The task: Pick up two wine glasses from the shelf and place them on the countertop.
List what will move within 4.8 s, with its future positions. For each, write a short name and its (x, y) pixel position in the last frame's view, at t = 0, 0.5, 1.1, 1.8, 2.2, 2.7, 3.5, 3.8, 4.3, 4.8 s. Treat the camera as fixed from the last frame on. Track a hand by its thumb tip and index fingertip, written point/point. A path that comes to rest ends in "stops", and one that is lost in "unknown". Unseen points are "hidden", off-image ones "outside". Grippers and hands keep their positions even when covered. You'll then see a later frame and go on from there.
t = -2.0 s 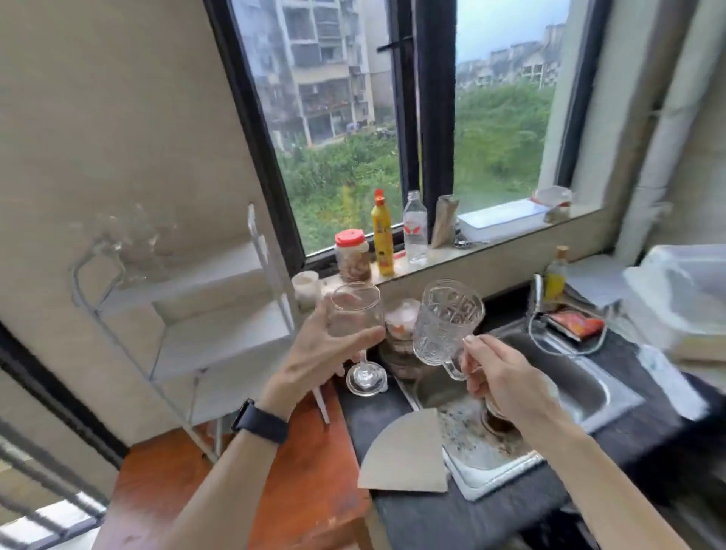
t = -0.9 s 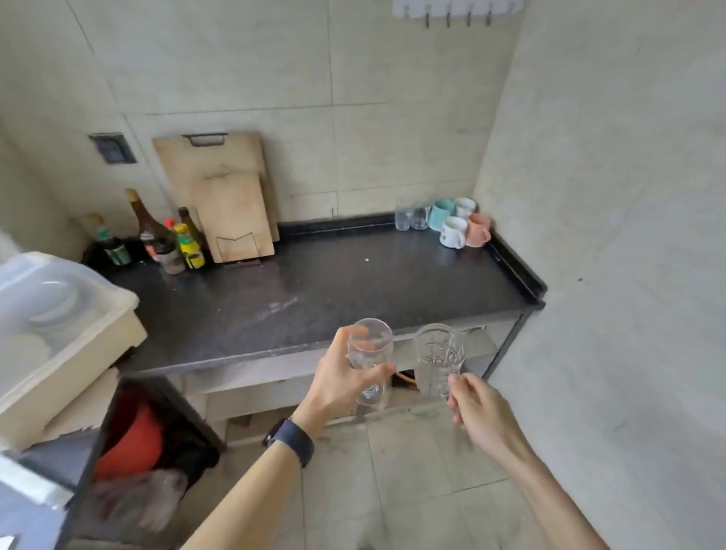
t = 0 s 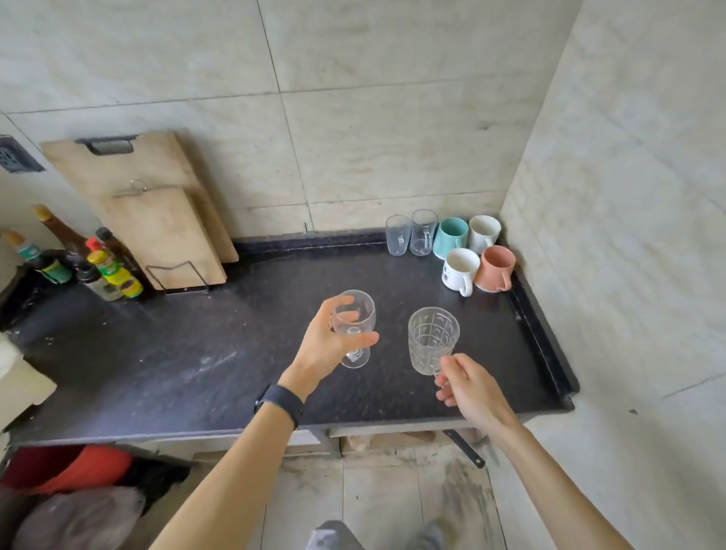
large clear wine glass: (354, 324) (383, 284) (402, 263) stops
patterned glass mug: (432, 340) (434, 293) (431, 263) stops
left hand: (377, 337)/(356, 300) (398, 286)/(383, 261) (412, 263)/(397, 243) (417, 263)/(401, 240) (409, 269)/(393, 244) (390, 266)/(379, 251) unknown
right hand: (446, 360)/(439, 379) (438, 298)/(431, 307) (427, 268)/(423, 272) (431, 267)/(426, 271) (436, 267)/(441, 270) (460, 249)/(453, 244) outside unknown

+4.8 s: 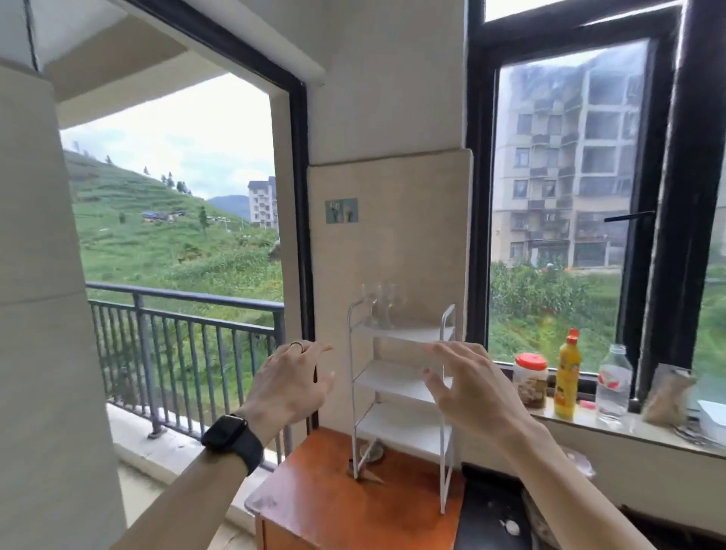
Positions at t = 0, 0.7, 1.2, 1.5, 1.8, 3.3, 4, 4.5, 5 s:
left hand: (336, 371)/(333, 341) (366, 316)/(365, 308) (375, 306)/(377, 300) (376, 307)/(374, 304) (381, 313)/(378, 312) unknown
right hand: (426, 369)/(420, 342) (389, 318)/(391, 305) (384, 314)/(380, 309) (379, 310)/(384, 311) (387, 315)/(394, 312) unknown

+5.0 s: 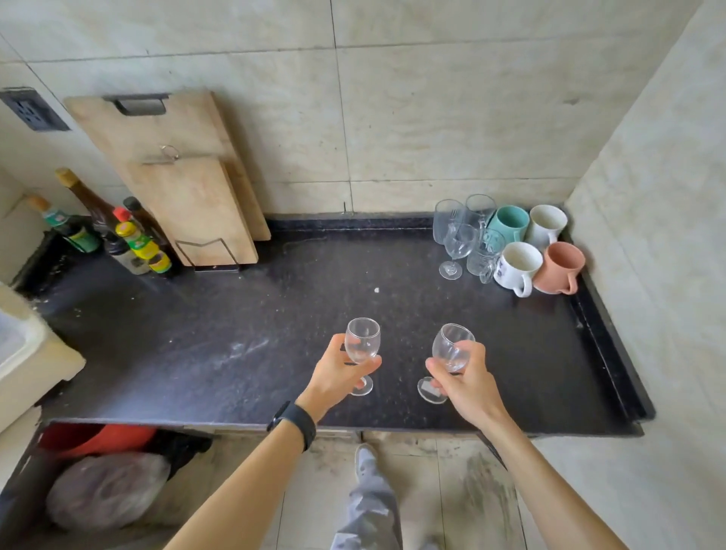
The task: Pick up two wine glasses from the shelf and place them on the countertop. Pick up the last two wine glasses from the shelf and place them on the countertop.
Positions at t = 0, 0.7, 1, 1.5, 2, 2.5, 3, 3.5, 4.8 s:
small clear wine glass: (362, 349) (373, 241) (379, 228) (386, 222) stops
small clear wine glass: (448, 357) (411, 241) (412, 225) stops
left hand: (379, 359)/(362, 345) (379, 237)/(367, 219) (388, 224)/(374, 209) (392, 220)/(383, 202) (394, 223)/(389, 198) (374, 227)/(369, 212) (307, 235)/(305, 220) outside unknown
right hand: (429, 362)/(453, 350) (395, 237)/(415, 223) (399, 220)/(418, 210) (400, 215)/(419, 204) (403, 220)/(421, 203) (402, 227)/(414, 217) (398, 213)/(393, 202) (110, 418)/(88, 381) unknown

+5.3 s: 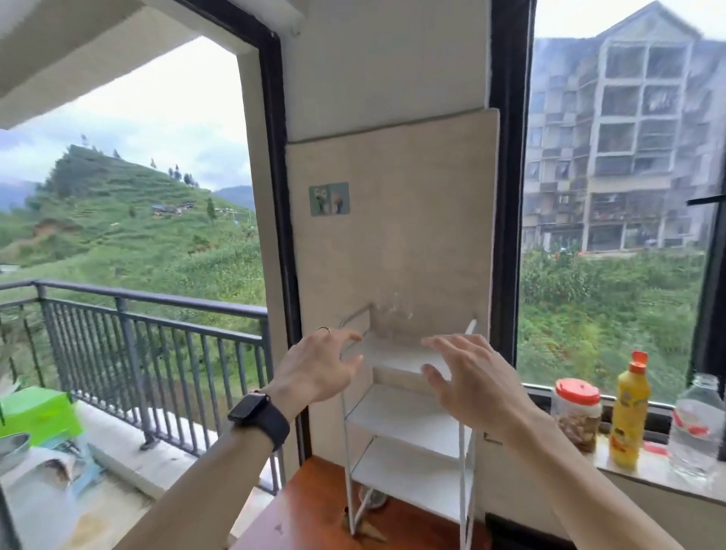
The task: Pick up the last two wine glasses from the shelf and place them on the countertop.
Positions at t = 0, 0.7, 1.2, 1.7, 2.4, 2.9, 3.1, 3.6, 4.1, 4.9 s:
small clear wine glass: (385, 318) (385, 318) (388, 308) (434, 291) hidden hidden hidden hidden hidden hidden
small clear wine glass: (404, 318) (404, 318) (411, 310) (489, 303) hidden hidden hidden hidden hidden hidden
left hand: (364, 354)/(364, 333) (383, 307)/(373, 292) (390, 309)/(387, 301) (427, 290)/(427, 274) unknown
right hand: (424, 361)/(422, 334) (391, 308)/(406, 303) (386, 307)/(403, 303) (451, 294)/(472, 284) unknown

